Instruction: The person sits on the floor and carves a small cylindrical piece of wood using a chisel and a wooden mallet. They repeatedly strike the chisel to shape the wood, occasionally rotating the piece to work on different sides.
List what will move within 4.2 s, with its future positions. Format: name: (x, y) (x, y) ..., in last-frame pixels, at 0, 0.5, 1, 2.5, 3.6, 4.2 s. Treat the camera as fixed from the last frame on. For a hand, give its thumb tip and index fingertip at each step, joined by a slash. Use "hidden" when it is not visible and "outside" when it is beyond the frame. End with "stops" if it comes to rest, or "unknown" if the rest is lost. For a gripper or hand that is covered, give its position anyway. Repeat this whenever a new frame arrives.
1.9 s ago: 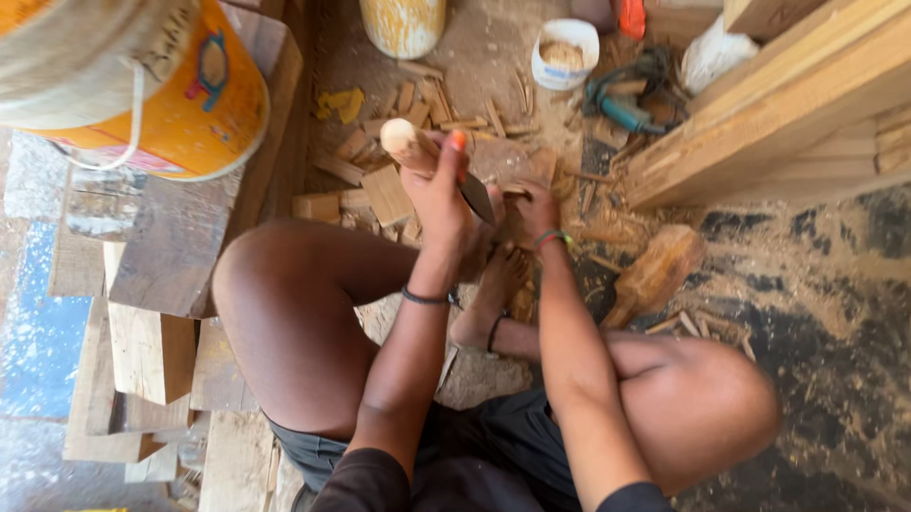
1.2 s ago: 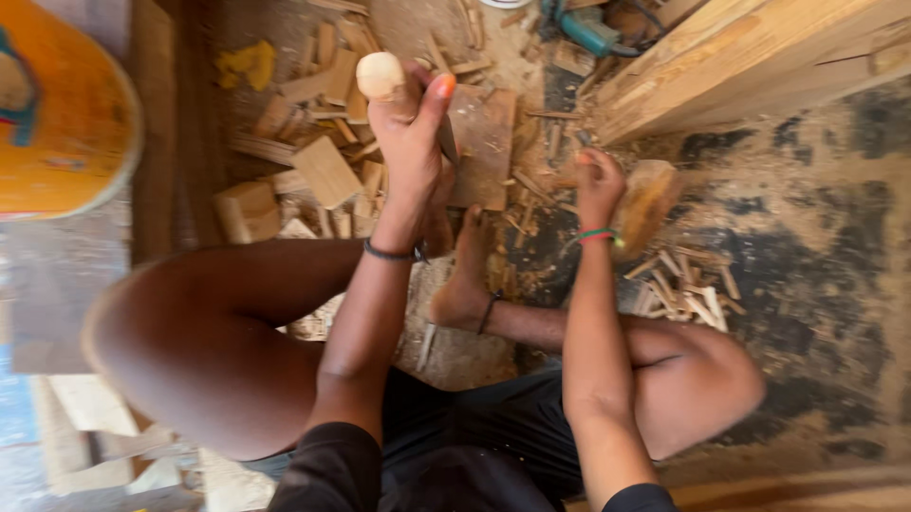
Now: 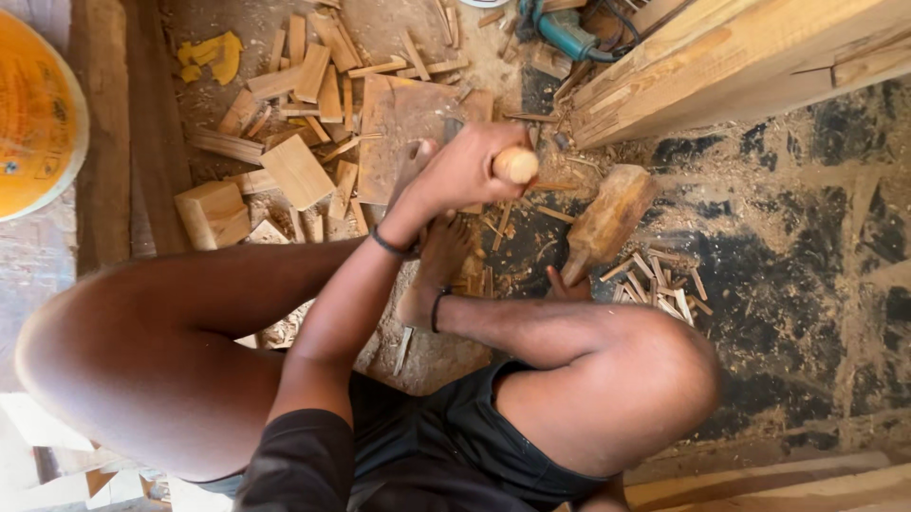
wooden-handled chisel: (501, 165) (507, 155) (506, 129) (523, 115) (519, 120) (505, 127)
wooden mallet: (608, 220) (720, 277) hidden (861, 350) (824, 244) (793, 169)
left hand: (530, 175)/(520, 158) (538, 163)/(527, 138) (530, 150)/(519, 128) (552, 130)/(534, 113) (546, 138)/(534, 113) (535, 149)/(524, 135)
right hand: (759, 280)/(751, 285) (811, 303)/(802, 296) unknown

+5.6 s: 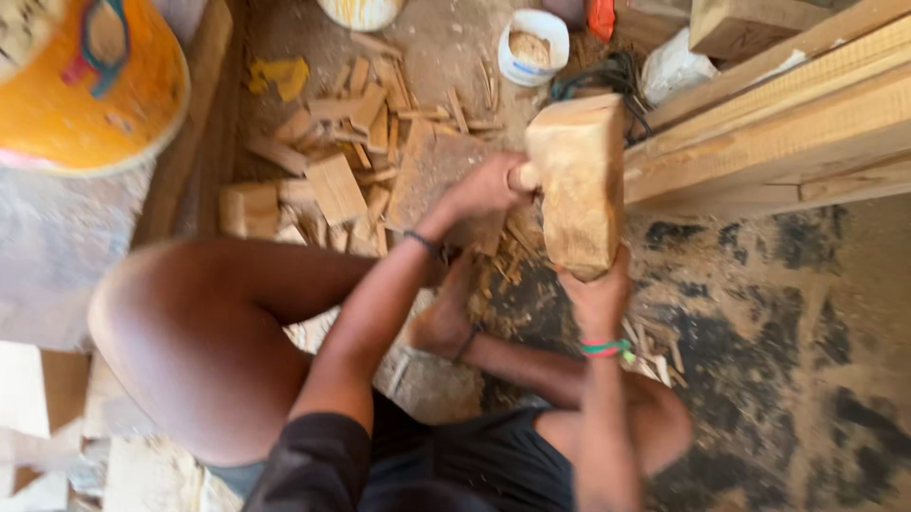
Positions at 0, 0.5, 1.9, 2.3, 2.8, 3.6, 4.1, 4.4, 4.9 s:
wooden-handled chisel: (521, 178) (524, 162) (527, 153) (536, 137) (522, 148) hidden hidden hidden (490, 170)
wooden mallet: (578, 192) (819, 269) (630, 255) (634, 251) (801, 242) (591, 169) (566, 166) (582, 186) (581, 197)
left hand: (536, 192)/(540, 169) (542, 180)/(534, 166) (551, 169)/(540, 154) (556, 160)/(545, 140) (545, 167)/(533, 149) (531, 172)/(534, 148) (515, 185)/(518, 166) (506, 193)/(509, 177) (506, 191)/(500, 180)
right hand: (559, 259)/(596, 238) (906, 325)/(860, 283) (560, 305)/(558, 306) (558, 305)/(569, 298) (687, 250)/(783, 245) (599, 253)/(652, 221) (603, 245)/(640, 219) (597, 259)/(643, 235) (543, 247)/(557, 245)

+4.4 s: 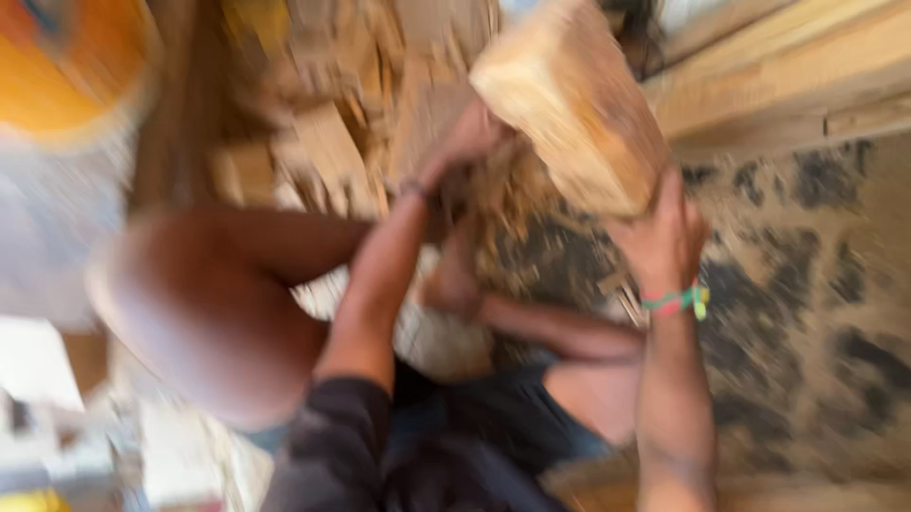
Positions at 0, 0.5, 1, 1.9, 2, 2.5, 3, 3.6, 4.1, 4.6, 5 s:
wooden-handled chisel: hidden (491, 116) (486, 122) (491, 140) (481, 136) (465, 120) (473, 122) (473, 108) (510, 96) (517, 100) (520, 89)
wooden mallet: (576, 117) (589, 137) (573, 126) (568, 127) (568, 127) (568, 127) (568, 127) (568, 127) (568, 127) (544, 138) (583, 129)
left hand: (511, 140)/(512, 123) (509, 137)/(503, 126) (507, 136)/(495, 128) (516, 142)/(500, 126) (516, 141)/(499, 126) (498, 121)/(479, 114) (498, 126)/(479, 113) (504, 110)/(484, 104) (541, 102)/(523, 91) (539, 118)/(531, 99) (538, 101)/(527, 82)
right hand: (606, 201)/(655, 171) (556, 196)/(570, 193) (556, 183)/(595, 171) (464, 142)/(470, 130) (464, 140)/(471, 132) (467, 144)/(469, 137) (461, 148)/(469, 138) (529, 131)/(524, 127) (553, 194)/(560, 198) (536, 203)/(558, 193) (569, 185)/(571, 186)

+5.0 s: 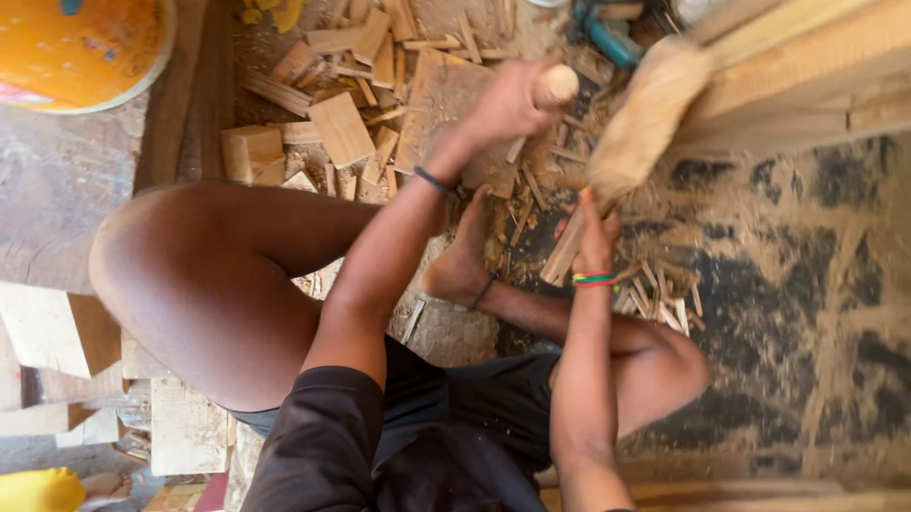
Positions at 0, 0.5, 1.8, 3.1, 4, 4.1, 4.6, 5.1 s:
wooden-handled chisel: (548, 91) (550, 99) (524, 97) (513, 107) (485, 88) (482, 86) (464, 74) (438, 61)
wooden mallet: (641, 128) (852, 268) (727, 134) (859, 164) (546, 123) (548, 117) (597, 145) (589, 142)
left hand: (566, 104)/(556, 84) (573, 115)/(562, 97) (544, 118)/(541, 99) (536, 125)/(529, 111) (499, 144)/(504, 131) (506, 142)/(512, 121) (491, 63)/(473, 55) (469, 49)/(446, 52)
right hand: (584, 193)/(586, 194) (780, 239)/(855, 233) (643, 230)/(693, 211) (669, 205)/(693, 203) (580, 216)/(610, 179) (581, 218)/(610, 184) (563, 208)/(588, 206) (499, 115)/(519, 107)

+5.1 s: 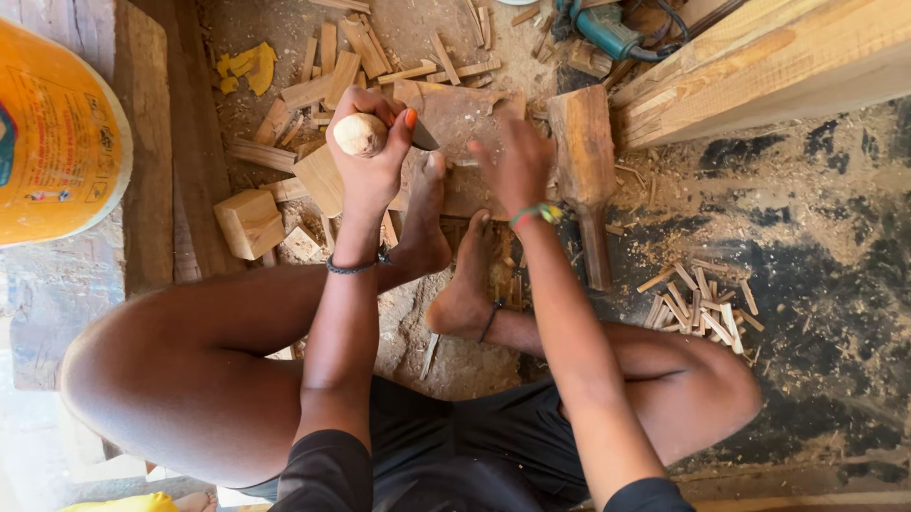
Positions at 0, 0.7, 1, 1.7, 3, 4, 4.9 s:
wooden-handled chisel: (382, 134) (386, 153) (366, 157) (504, 260) (560, 231) (384, 137) (443, 145)
small wooden peg: (458, 170) (440, 152) (459, 172) (563, 292) (582, 311) (457, 171) hidden
left hand: (413, 113)/(389, 122) (432, 136)/(406, 140) (417, 132)/(388, 141) (550, 276)/(548, 232) (595, 240)/(571, 212) (426, 113)/(400, 118) (486, 127)/(455, 130)
right hand: (482, 143)/(504, 130) (456, 170)/(448, 142) (458, 177)/(461, 173) (581, 255)/(561, 220) (564, 255)/(588, 236) (469, 168)/(468, 157) (471, 168)/(475, 165)

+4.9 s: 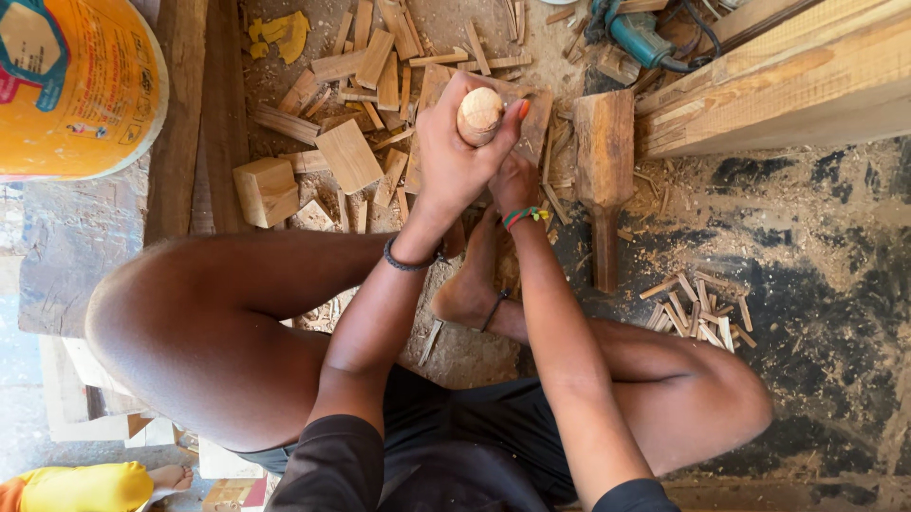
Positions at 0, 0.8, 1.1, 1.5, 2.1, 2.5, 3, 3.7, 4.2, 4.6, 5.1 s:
wooden-handled chisel: (478, 121) (538, 124) (540, 133) (495, 77) (523, 92) (529, 108) (527, 120) (510, 133) stops
wooden mallet: (605, 158) (605, 158) (605, 158) (608, 161) (629, 159) (872, 173) (705, 172) (619, 147) (543, 143) (530, 113) (622, 109)
left hand: (523, 107)/(492, 107) (568, 133)/(553, 112) (568, 149)/(556, 129) (534, 99)/(521, 87) (552, 108)/(539, 93) (556, 127)/(540, 105) (555, 135)/(546, 116) (534, 150)/(531, 128) (518, 147)/(525, 131) (534, 154)/(535, 132) (528, 159)/(529, 144)
right hand: (489, 156)/(492, 154) (592, 186)/(592, 182) (604, 187)/(603, 183) (583, 205)/(644, 200) (597, 206)/(622, 198) (737, 185)/(803, 163) (666, 235)/(749, 207) (642, 232)/(716, 197) (613, 232)/(672, 181) (595, 185)/(659, 139) (598, 166)/(677, 120)

